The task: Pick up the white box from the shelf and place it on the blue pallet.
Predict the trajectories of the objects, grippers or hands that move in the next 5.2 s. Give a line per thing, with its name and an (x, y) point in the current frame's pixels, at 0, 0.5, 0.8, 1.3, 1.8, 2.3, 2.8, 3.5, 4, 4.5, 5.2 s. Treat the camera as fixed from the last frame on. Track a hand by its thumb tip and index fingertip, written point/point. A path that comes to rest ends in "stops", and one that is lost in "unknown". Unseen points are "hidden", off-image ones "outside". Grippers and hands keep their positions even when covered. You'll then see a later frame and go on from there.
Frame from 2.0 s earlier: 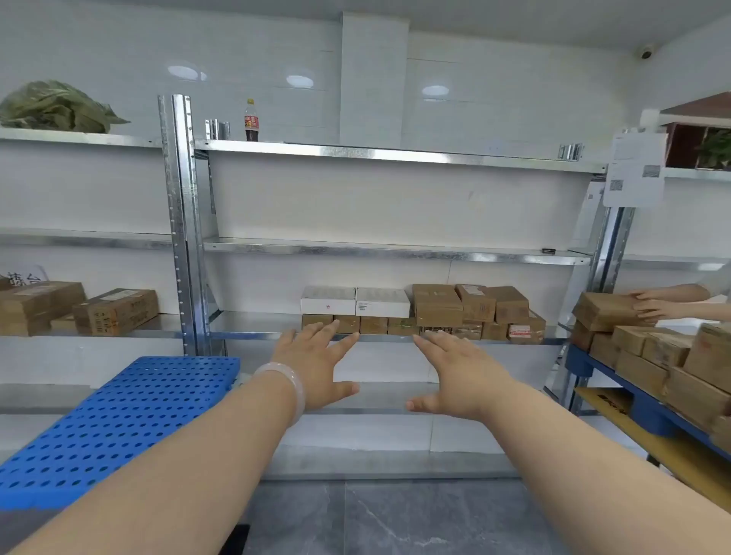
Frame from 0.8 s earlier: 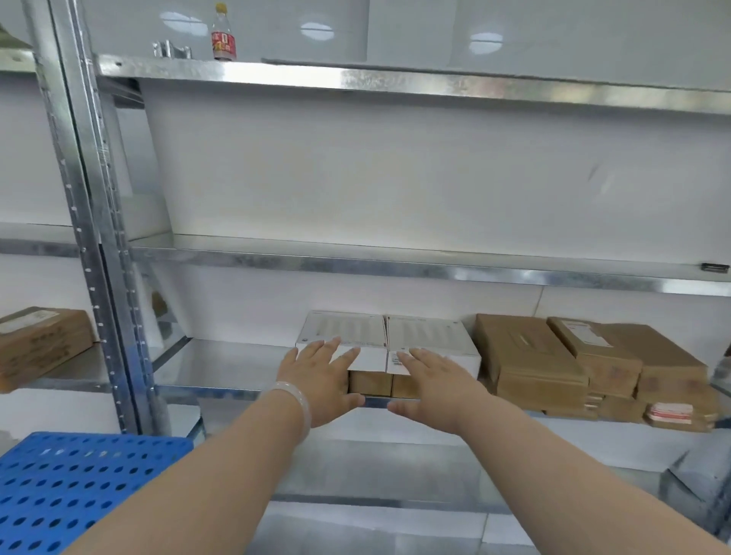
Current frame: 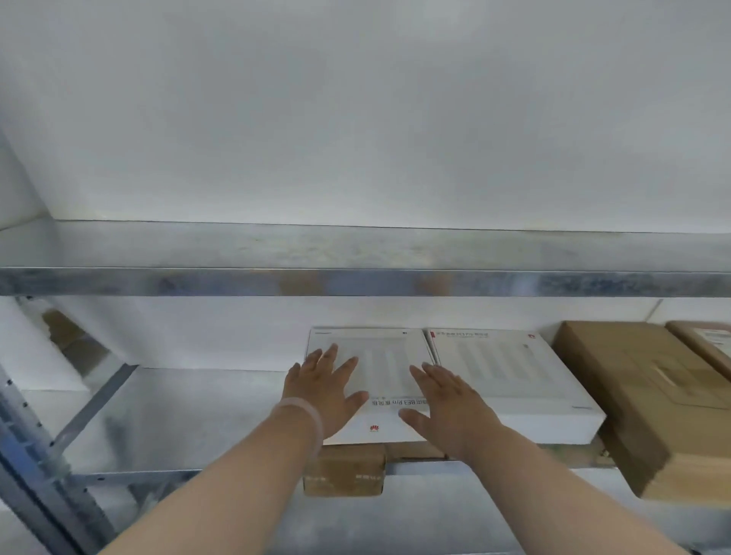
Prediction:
white router box: (368, 380) (359, 383) (344, 383) (340, 387) (214, 452) outside hidden hidden hidden hidden hidden
left hand: (365, 388)/(353, 350) (348, 395)/(336, 360) (332, 394)/(320, 361) (317, 382)/(286, 355) (182, 471)/(108, 453) outside unknown
right hand: (402, 403)/(412, 359) (395, 381)/(410, 352) (376, 373)/(396, 344) (363, 381)/(384, 346) (243, 440)/(258, 376) outside outside unknown

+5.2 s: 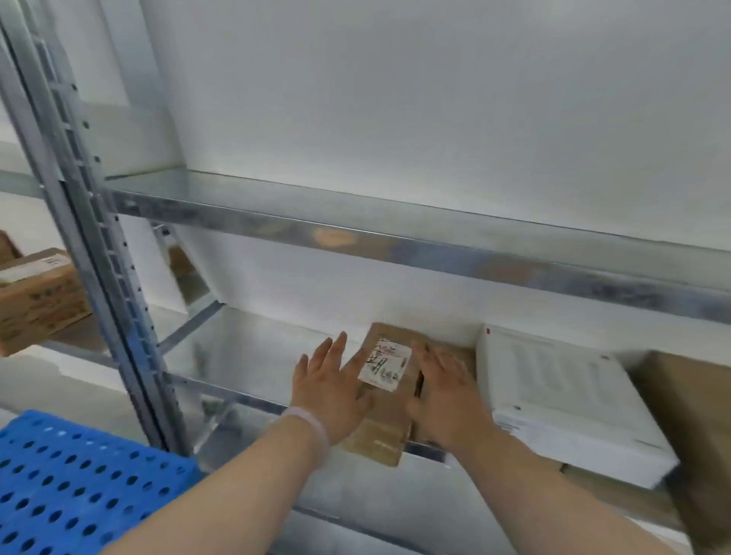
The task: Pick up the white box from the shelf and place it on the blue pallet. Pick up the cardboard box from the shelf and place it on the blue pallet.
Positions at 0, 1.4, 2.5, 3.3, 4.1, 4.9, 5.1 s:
white router box: (568, 400) (527, 372) outside outside outside outside outside
left hand: (374, 386)/(365, 337) (498, 377)/(462, 335) outside outside outside outside/(100, 495) (297, 511)/(270, 434)
right hand: (396, 384)/(414, 336) (541, 371)/(572, 351) outside outside outside outside/(196, 461) (313, 529)/(340, 434)

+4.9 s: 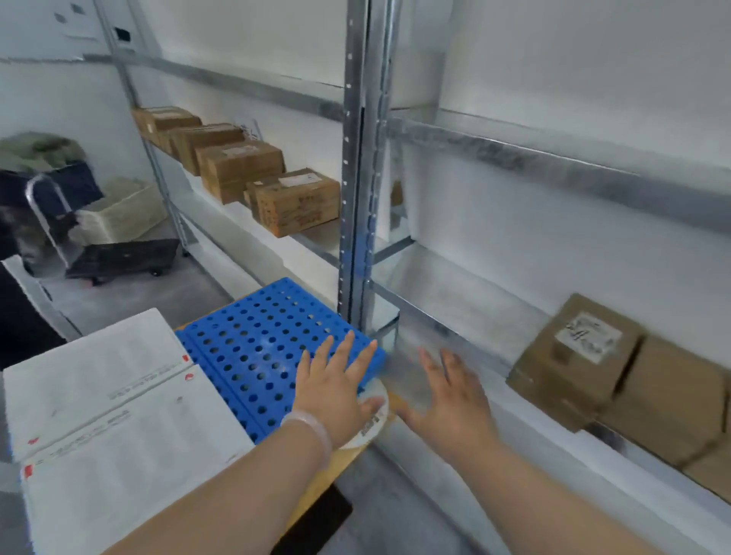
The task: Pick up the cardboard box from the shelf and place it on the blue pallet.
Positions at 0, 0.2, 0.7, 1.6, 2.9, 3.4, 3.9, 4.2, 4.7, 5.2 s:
large cardboard box with printed rectangle: outside outside outside outside outside (492, 404) (341, 317) (311, 291) (290, 296) (287, 272)
left hand: (384, 391)/(370, 334) (510, 409)/(501, 341) outside outside outside (495, 437)/(421, 349) (289, 360)/(217, 292) (257, 338)/(204, 292) (217, 322)/(185, 263) (237, 275)/(199, 250)
right hand: (392, 398)/(425, 341) (521, 429)/(559, 368) outside outside outside (550, 400)/(559, 345) (369, 336)/(403, 283) (331, 312)/(365, 265) (332, 263)/(329, 204) (327, 255)/(336, 212)

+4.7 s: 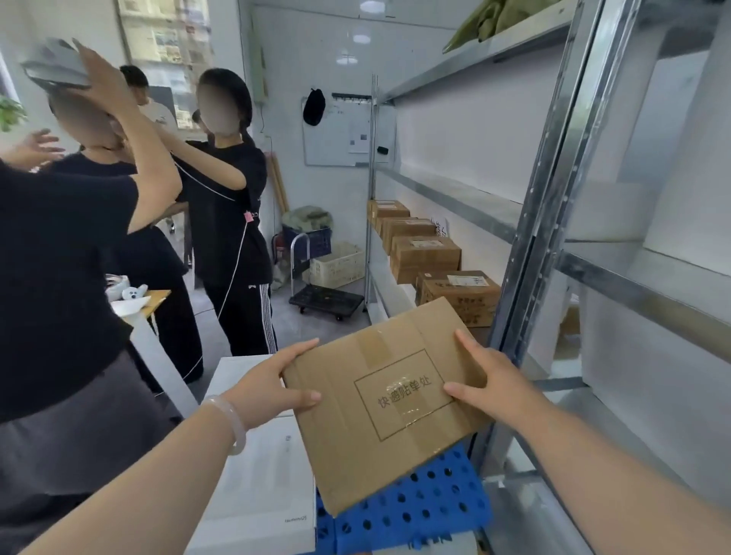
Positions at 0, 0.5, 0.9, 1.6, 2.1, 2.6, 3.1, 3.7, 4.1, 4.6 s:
large cardboard box with printed rectangle: (392, 398) (405, 372) (397, 377) (373, 378) stops
left hand: (321, 395)/(320, 340) (358, 360)/(341, 329) (365, 384)/(347, 347) (346, 386)/(333, 360) (343, 383)/(331, 359) (379, 400)/(366, 365) (499, 476)/(499, 406) unknown
right hand: (442, 383)/(460, 324) (446, 371)/(474, 330) (432, 374)/(459, 347) (410, 375)/(422, 358) (408, 372)/(419, 354) (402, 413)/(422, 368) (500, 494)/(532, 423) unknown

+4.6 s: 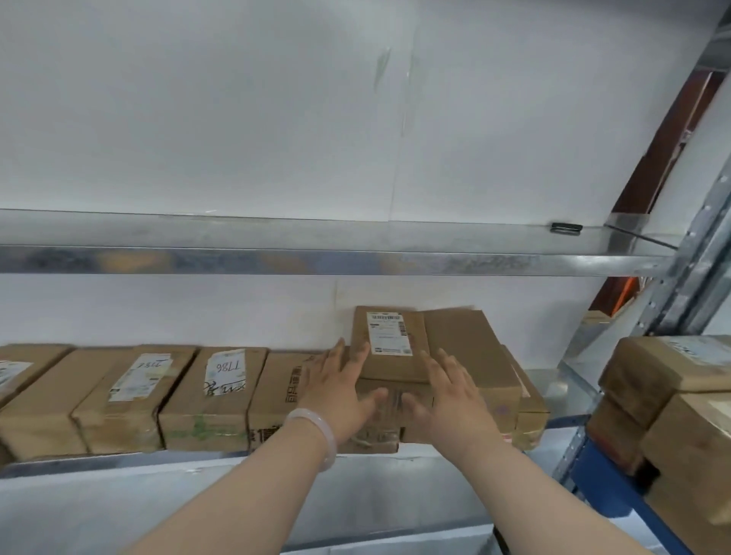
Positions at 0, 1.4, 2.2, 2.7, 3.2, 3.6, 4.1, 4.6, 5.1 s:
small cardboard box with white shipping label: (391, 355) (273, 390) outside outside outside outside outside outside outside
left hand: (383, 386)/(366, 339) (270, 396)/(232, 359) outside unknown
right hand: (404, 388)/(423, 345) (281, 394)/(296, 345) outside outside outside outside outside outside outside

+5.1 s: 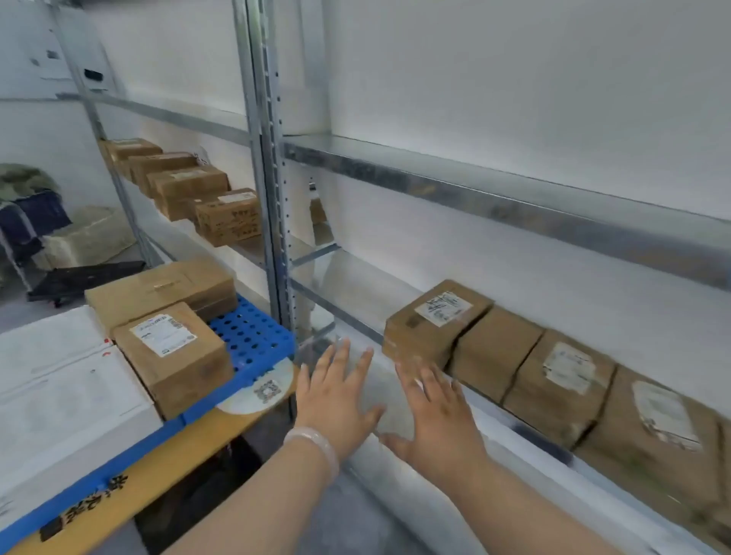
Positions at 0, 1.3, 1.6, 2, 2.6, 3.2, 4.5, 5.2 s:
plain brown cardboard box: hidden outside outside outside outside outside (252, 284) (238, 312)
left hand: (384, 399)/(367, 341) outside outside outside outside outside/(503, 443) (257, 283)/(209, 266) (239, 318)/(211, 307)
right hand: (378, 428)/(402, 357) outside outside outside outside (583, 531)/(590, 433) (251, 276)/(254, 248) (238, 309)/(239, 288)

